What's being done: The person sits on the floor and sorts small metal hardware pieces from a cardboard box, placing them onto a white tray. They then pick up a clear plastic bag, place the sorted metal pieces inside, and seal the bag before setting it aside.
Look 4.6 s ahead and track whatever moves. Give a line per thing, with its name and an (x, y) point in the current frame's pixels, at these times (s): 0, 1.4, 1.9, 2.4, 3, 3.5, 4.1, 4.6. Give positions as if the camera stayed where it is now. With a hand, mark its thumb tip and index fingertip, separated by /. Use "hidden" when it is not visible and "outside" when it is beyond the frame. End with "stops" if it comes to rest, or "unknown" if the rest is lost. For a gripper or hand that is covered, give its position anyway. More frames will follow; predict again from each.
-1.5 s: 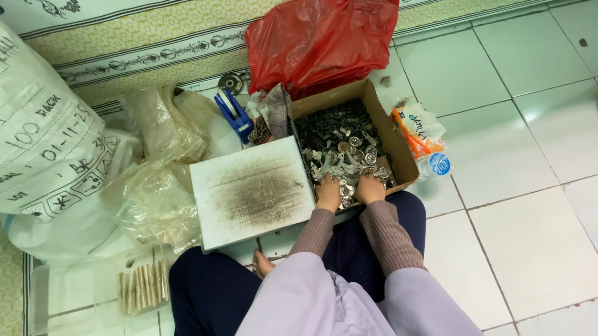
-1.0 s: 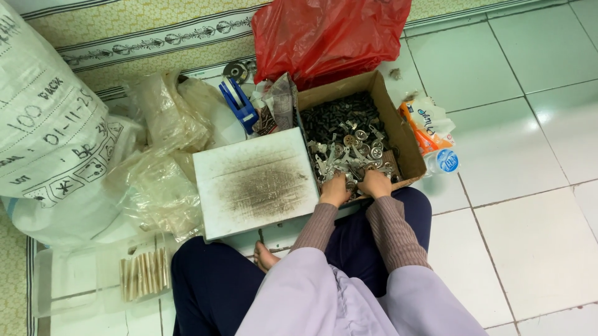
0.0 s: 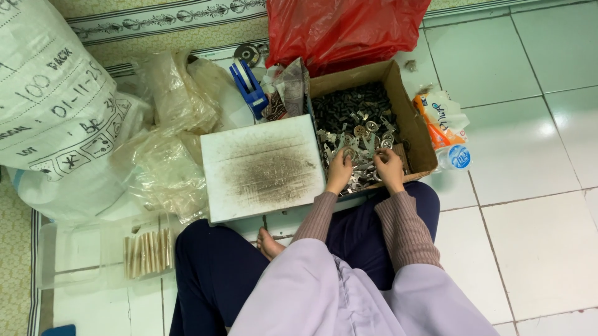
flat silver metal piece: (381, 154) (300, 177) (295, 179) stops
left hand: (350, 156)/(350, 147) (293, 178)/(291, 175) (287, 184)/(284, 181) (349, 158)/(348, 142) (344, 176)/(346, 159) (352, 162)/(348, 148) (350, 149)/(353, 144) (347, 154)/(346, 154)
right hand: (373, 156)/(374, 151) (310, 182)/(305, 179) (304, 185)/(299, 179) (349, 151)/(357, 137) (351, 170)/(355, 156) (361, 150)/(361, 146) stops

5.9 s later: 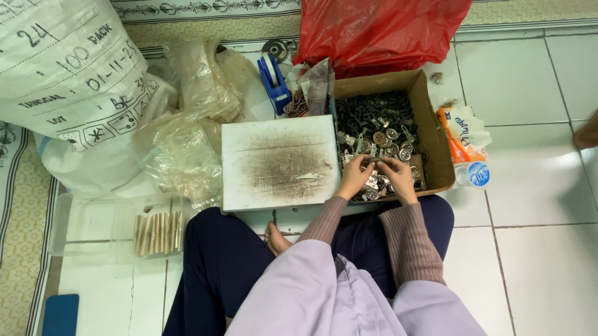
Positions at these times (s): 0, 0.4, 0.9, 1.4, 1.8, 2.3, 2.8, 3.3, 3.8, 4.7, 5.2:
flat silver metal piece: (373, 160) (374, 165) (306, 176) (303, 176) (306, 176) (306, 176) (306, 176) (306, 176) (306, 176) hidden hidden
flat silver metal piece: hidden hidden hidden hidden hidden hidden (373, 158) (371, 157) (362, 162) (302, 168) (301, 166)
left hand: (375, 162)/(373, 158) (367, 168)/(369, 162) (297, 179)/(297, 174) (295, 182)/(293, 177) (355, 163)/(355, 149) (359, 177)/(357, 163) (368, 160)/(369, 153) (369, 156)/(371, 157) (361, 167)/(357, 166) (302, 175)/(300, 173) (311, 165)/(310, 161)
right hand: (375, 163)/(376, 158) (382, 166)/(377, 159) (317, 179)/(311, 179) (312, 184)/(307, 175) (366, 153)/(374, 142) (370, 175)/(378, 154) (377, 156)/(380, 150) (373, 159)/(372, 155) (366, 165)/(369, 158) (306, 181)/(303, 172) (326, 167)/(324, 156)

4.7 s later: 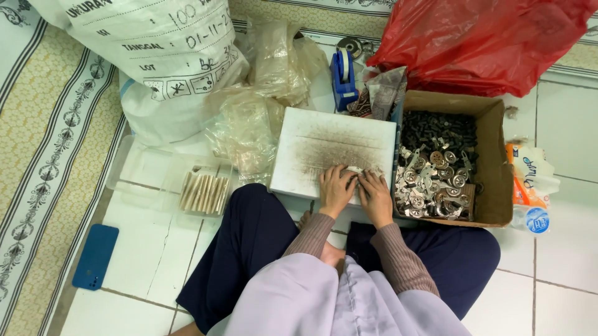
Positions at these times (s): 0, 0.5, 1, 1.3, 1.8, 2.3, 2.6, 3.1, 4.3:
flat silver metal piece: hidden hidden hidden hidden hidden (425, 177) (432, 177) (433, 173) (360, 169)
left hand: (356, 178)/(353, 175) (369, 170)/(370, 166) (409, 200)/(415, 178) (407, 192)/(413, 182) (409, 187)/(413, 177) (429, 193)/(425, 180) (434, 172)/(429, 164) (432, 175)/(434, 171) (356, 172)/(352, 168)
right hand: (358, 185)/(358, 175) (385, 176)/(386, 165) (412, 194)/(428, 180) (419, 191)/(427, 180) (418, 189)/(422, 183) (433, 179)/(427, 179) (446, 181)/(440, 183) (442, 175)/(441, 171) (371, 175)/(368, 170)

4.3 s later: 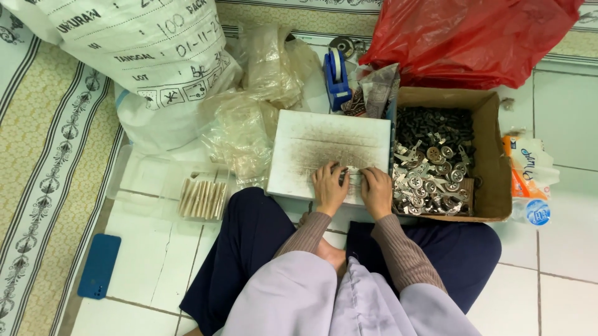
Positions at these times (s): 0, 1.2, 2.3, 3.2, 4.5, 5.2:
left hand: (348, 174)/(345, 170) (347, 180)/(345, 172) (401, 190)/(402, 184) (426, 165)/(417, 162) (408, 183)/(402, 167) (432, 172)/(432, 166)
right hand: (364, 176)/(360, 171) (368, 181)/(369, 169) (415, 192)/(423, 179) (439, 175)/(444, 169) (438, 178)/(441, 171) (440, 174)/(437, 170)

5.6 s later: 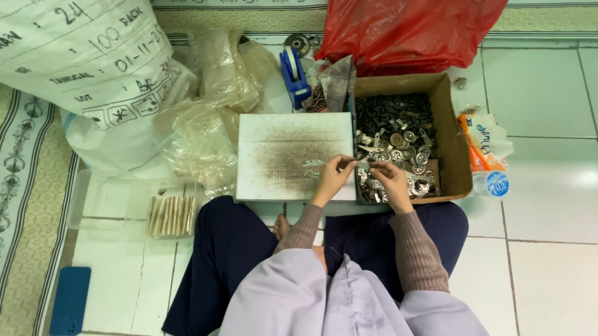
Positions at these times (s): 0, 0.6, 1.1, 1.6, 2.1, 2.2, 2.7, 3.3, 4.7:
flat silver metal piece: (363, 164) (314, 172) stops
left hand: (357, 161)/(356, 160) (302, 171)/(289, 161) (342, 156)/(333, 142) (384, 183)/(375, 159) (378, 181)/(365, 163) (379, 181)/(375, 177) (391, 158)/(380, 153) (395, 165)/(393, 155) (390, 162)/(390, 156)
right hand: (370, 169)/(371, 162) (322, 176)/(320, 174) (366, 162)/(372, 154) (383, 187)/(398, 167) (376, 181)/(389, 171) (378, 180)/(389, 170) (400, 158)/(402, 156) (397, 160)/(399, 156) (395, 167)/(394, 159)

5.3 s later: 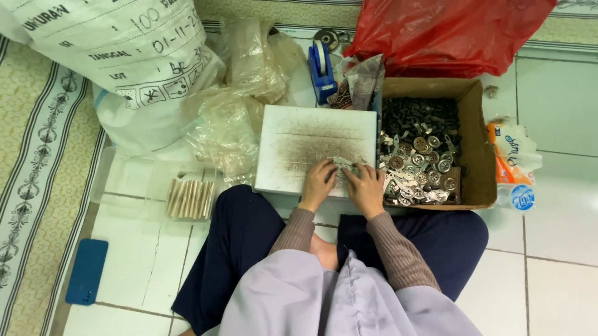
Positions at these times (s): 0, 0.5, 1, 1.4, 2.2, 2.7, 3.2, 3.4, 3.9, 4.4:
flat silver metal piece: hidden hidden hidden hidden (414, 165) (385, 167) (338, 162) (339, 163) (337, 165) (334, 166)
left hand: (336, 172)/(337, 166) (344, 166)/(339, 156) (391, 191)/(391, 165) (389, 183)/(392, 170) (418, 168)/(417, 162) (382, 169)/(386, 166) (331, 170)/(333, 168) (331, 173)/(331, 169) (352, 158)/(353, 148) (394, 189)/(398, 169)
right hand: (351, 178)/(344, 170) (364, 171)/(368, 156) (398, 188)/(406, 168) (402, 188)/(406, 174) (419, 166)/(418, 162) (391, 170)/(390, 166) (346, 172)/(341, 167) (346, 175)/(342, 166) (390, 152)/(390, 144) (396, 187)/(405, 169)

